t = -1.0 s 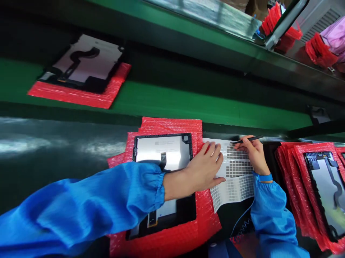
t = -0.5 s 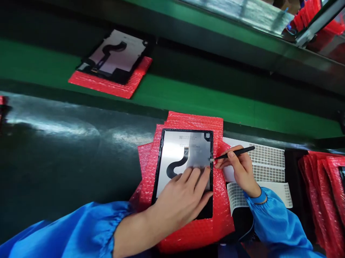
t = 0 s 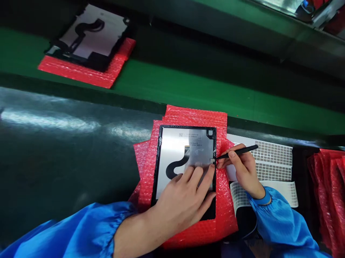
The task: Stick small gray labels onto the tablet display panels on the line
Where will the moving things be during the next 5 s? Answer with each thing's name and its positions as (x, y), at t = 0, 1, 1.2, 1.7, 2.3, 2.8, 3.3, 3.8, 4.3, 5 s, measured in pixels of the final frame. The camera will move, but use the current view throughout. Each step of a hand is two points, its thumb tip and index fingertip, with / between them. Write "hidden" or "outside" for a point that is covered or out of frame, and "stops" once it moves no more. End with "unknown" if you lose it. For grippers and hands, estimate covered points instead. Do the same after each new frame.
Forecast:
black tweezers: (237, 152) (274, 169) (263, 184) (253, 180) (254, 178) (231, 165) (181, 145) (181, 144) (183, 142) (218, 165)
tablet display panel: (186, 171) (186, 171) (186, 171) (186, 171) (186, 171) (186, 171) (186, 171) (186, 171) (186, 171) (184, 180)
red bubble wrap sleeve: (188, 174) (188, 174) (188, 174) (188, 174) (188, 174) (188, 174) (188, 174) (188, 174) (188, 174) (182, 187)
small gray label: hidden hidden hidden hidden hidden (196, 170) (157, 155) (159, 154) (176, 156) (156, 157)
left hand: (209, 188)/(212, 166) (218, 196)/(220, 171) (237, 250)/(239, 203) (232, 249)/(231, 197) (232, 247)/(231, 196) (217, 252)/(207, 199) (194, 210)/(189, 171) (194, 210)/(191, 176) (186, 216)/(186, 176) (153, 166)/(150, 174)
right hand: (229, 151)/(228, 153) (262, 168)/(258, 167) (257, 182)/(254, 180) (244, 180)/(242, 178) (244, 177)/(242, 176) (219, 163)/(219, 163) (166, 143)/(175, 146) (168, 142)/(174, 146) (168, 141)/(175, 145) (209, 162)/(208, 160)

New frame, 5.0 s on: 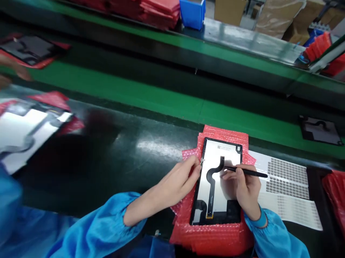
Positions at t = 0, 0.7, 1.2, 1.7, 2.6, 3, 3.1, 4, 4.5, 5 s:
black tweezers: (245, 171) (293, 181) hidden hidden (302, 180) (290, 163) (288, 162) (295, 164) (255, 157) (253, 156)
tablet display panel: (218, 181) (220, 105) (203, 100) stops
tablet display panel: (321, 130) (321, 130) (321, 130) (311, 131) (215, 181) (221, 181) (218, 175) stops
red bubble wrap sleeve: (217, 186) (219, 111) (200, 104) stops
left hand: (201, 166)/(197, 173) (221, 91)/(216, 84) (277, 114)/(274, 110) (299, 117)/(292, 115) (204, 211)/(200, 192) (237, 206)/(244, 192) (260, 207)/(264, 192) (277, 232)/(269, 204) (238, 196)/(236, 173) (236, 196)/(235, 174)
right hand: (239, 168)/(237, 167) (286, 175)/(283, 172) unknown

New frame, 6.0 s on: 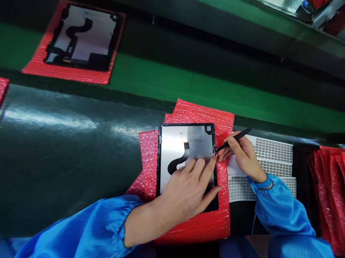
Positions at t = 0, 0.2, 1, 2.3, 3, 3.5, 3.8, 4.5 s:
black tweezers: (233, 140) (248, 141) (259, 184) (249, 177) (263, 174) (179, 137) (176, 137) (193, 141)
small gray label: hidden hidden hidden hidden (226, 180) (156, 153) (155, 152) hidden
left hand: (216, 184)/(214, 158) (215, 184)/(214, 157) (228, 203)/(227, 173) (227, 224)/(229, 185) (212, 246)/(205, 200) (194, 211)/(190, 165) (190, 204)/(188, 169) (170, 185)/(160, 183)
right hand: (228, 137)/(227, 142) (242, 138)/(238, 142) (250, 182)/(247, 179) (241, 176)/(238, 177) (254, 168)/(248, 172) (165, 135)/(173, 140) (164, 135)/(170, 141) (181, 137)/(185, 141)

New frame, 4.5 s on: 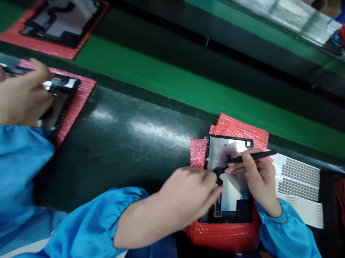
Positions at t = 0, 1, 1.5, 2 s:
black tweezers: (251, 157) (344, 207) outside hidden
tablet display panel: (229, 179) (256, 123) (277, 122) (312, 121)
red bubble wrap sleeve: (230, 183) (242, 149) (259, 146) (288, 140)
stack of display panels in red bubble wrap: (341, 201) (341, 201) (341, 201) (338, 213)
left hand: (220, 191)/(208, 187) (245, 105)/(233, 85) unknown
right hand: (243, 153)/(238, 155) outside/(332, 196) outside outside

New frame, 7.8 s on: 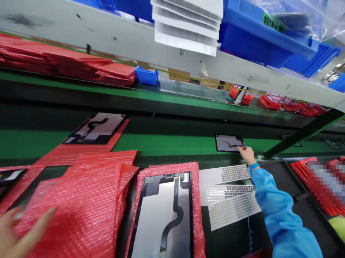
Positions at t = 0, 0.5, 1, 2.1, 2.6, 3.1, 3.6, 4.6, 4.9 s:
black tweezers: hidden hidden hidden (246, 194) (234, 169) (233, 168) (232, 169) (210, 168) (209, 171)
tablet display panel: (230, 143) (231, 142) (233, 141) (169, 200) stops
red bubble wrap sleeve: (67, 211) (104, 222) (156, 237) (166, 211) stops

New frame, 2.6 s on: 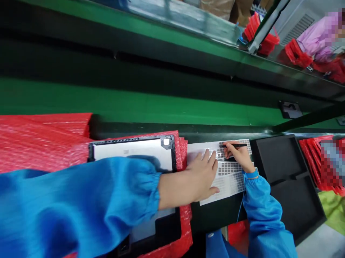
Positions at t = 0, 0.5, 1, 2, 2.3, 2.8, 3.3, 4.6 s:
black tweezers: (234, 145) (234, 145) (232, 145) (200, 150) (198, 154) (196, 154) (196, 155) (217, 177)
left hand: (217, 190)/(216, 160) (211, 191)/(212, 160) (207, 191)/(212, 162) (176, 233)/(181, 218) (176, 213)/(178, 186) (178, 206)/(177, 179) (179, 203)/(176, 175) (175, 206)/(173, 181)
right hand: (225, 143)/(223, 145) (228, 144)/(227, 145) (226, 144)/(227, 147) (191, 149)/(192, 154) (189, 152)/(191, 157) (187, 154)/(188, 159) (187, 155)/(188, 161) (209, 178)/(209, 185)

